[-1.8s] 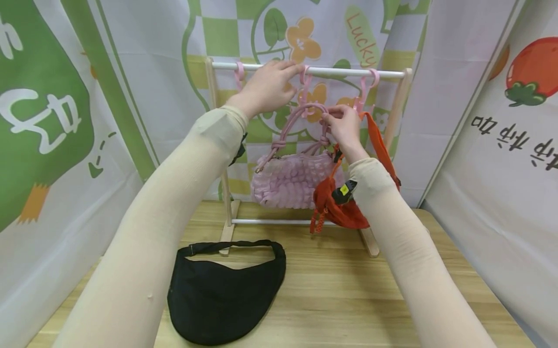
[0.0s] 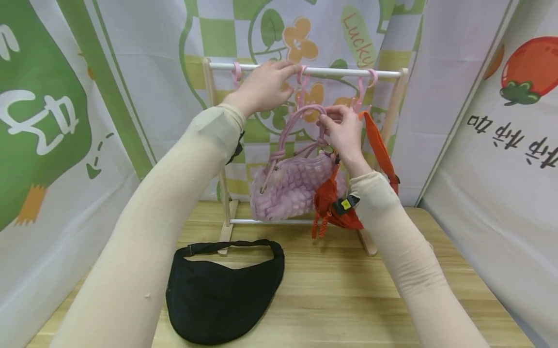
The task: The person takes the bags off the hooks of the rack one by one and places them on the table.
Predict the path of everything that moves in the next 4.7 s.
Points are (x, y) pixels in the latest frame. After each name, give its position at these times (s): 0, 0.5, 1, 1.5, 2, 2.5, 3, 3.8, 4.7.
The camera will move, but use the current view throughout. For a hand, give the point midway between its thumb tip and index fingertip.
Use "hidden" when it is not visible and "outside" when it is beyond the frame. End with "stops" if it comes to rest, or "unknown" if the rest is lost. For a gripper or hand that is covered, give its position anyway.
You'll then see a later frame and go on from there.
pink quilted handbag: (289, 188) (287, 193) (287, 195) (284, 197) (281, 200) (279, 203) (277, 205) (274, 205) (270, 206)
right hand: (313, 115) (310, 117) (307, 120) (301, 122) (295, 125) (293, 125) (290, 126) (286, 126) (280, 125)

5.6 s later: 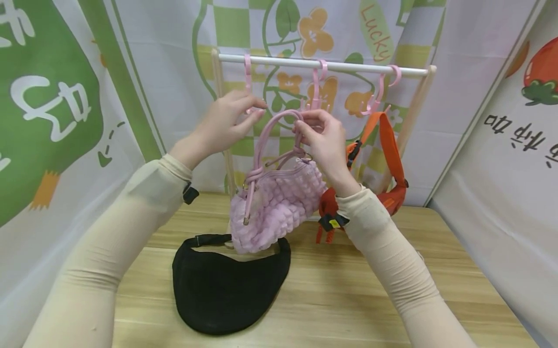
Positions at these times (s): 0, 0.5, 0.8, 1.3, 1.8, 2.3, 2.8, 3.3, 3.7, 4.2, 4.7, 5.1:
pink quilted handbag: (274, 204) (274, 206) (273, 207) (270, 209) (261, 216) (270, 219) (274, 220) (276, 222) (282, 223) (285, 227) stops
left hand: (257, 114) (256, 139) (258, 153) (258, 170) (249, 168) (251, 169) (254, 165) (253, 164) (254, 163) stops
right hand: (289, 120) (290, 122) (289, 123) (284, 124) (283, 127) (294, 131) (302, 134) (306, 140) (310, 146) (317, 153) (320, 159) (321, 163)

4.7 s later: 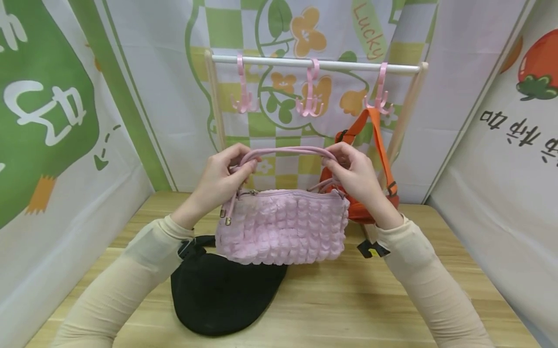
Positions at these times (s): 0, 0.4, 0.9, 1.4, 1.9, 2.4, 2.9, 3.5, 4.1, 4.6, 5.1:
pink quilted handbag: (282, 226) (280, 227) (284, 225) (287, 223) (290, 225) (289, 226) (290, 229) stops
left hand: (251, 162) (252, 162) (251, 161) (254, 160) (257, 163) (256, 168) (258, 171) (257, 172) (256, 176) stops
right hand: (314, 158) (315, 162) (319, 163) (322, 166) (324, 169) (325, 174) (327, 177) (328, 177) (329, 175) (331, 179) (331, 186)

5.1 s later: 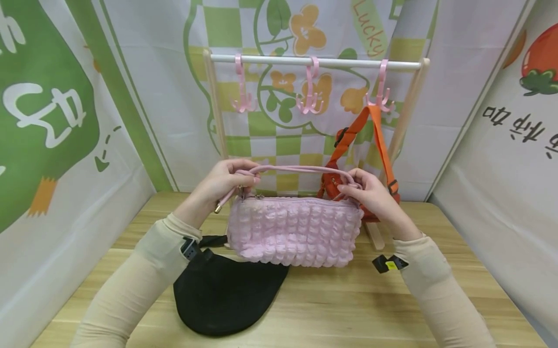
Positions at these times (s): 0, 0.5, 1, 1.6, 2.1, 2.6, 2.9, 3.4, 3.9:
pink quilted handbag: (294, 231) (295, 231) (296, 231) (297, 234) (301, 241) (307, 249) (309, 253) (315, 259) (317, 271)
left hand: (254, 175) (251, 176) (246, 176) (247, 178) (248, 184) (252, 193) (253, 196) (258, 200) (261, 207)
right hand: (332, 185) (333, 188) (334, 190) (339, 193) (342, 196) (346, 203) (347, 207) (355, 211) (358, 219)

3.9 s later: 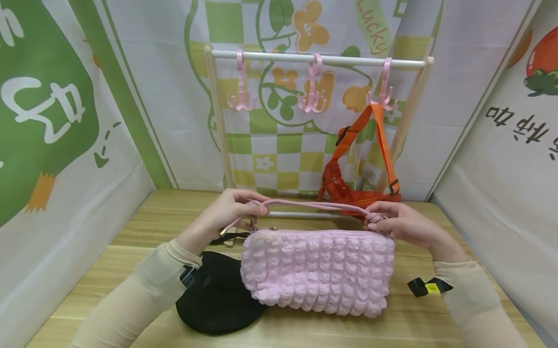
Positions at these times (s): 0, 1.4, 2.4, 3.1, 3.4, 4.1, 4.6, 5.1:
pink quilted handbag: (317, 271) (313, 272) (313, 272) (315, 277) (315, 278) (316, 280) stops
left hand: (262, 206) (261, 210) (260, 214) (260, 219) (259, 220) (260, 223) (262, 227) (261, 229)
right hand: (359, 219) (345, 221) (341, 224) (341, 229) stops

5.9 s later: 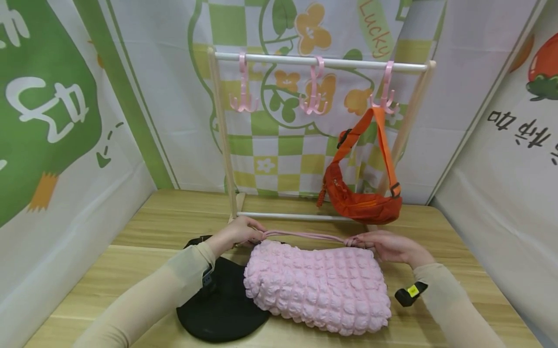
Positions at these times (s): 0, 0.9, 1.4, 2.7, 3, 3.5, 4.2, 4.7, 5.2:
left hand: (259, 233) (257, 235) (257, 236) (254, 236) (252, 235) (248, 230) (244, 205) (249, 186) (261, 170)
right hand: (343, 238) (342, 239) (344, 239) (347, 240) (348, 240) (352, 239) (377, 225) (397, 211) (407, 193)

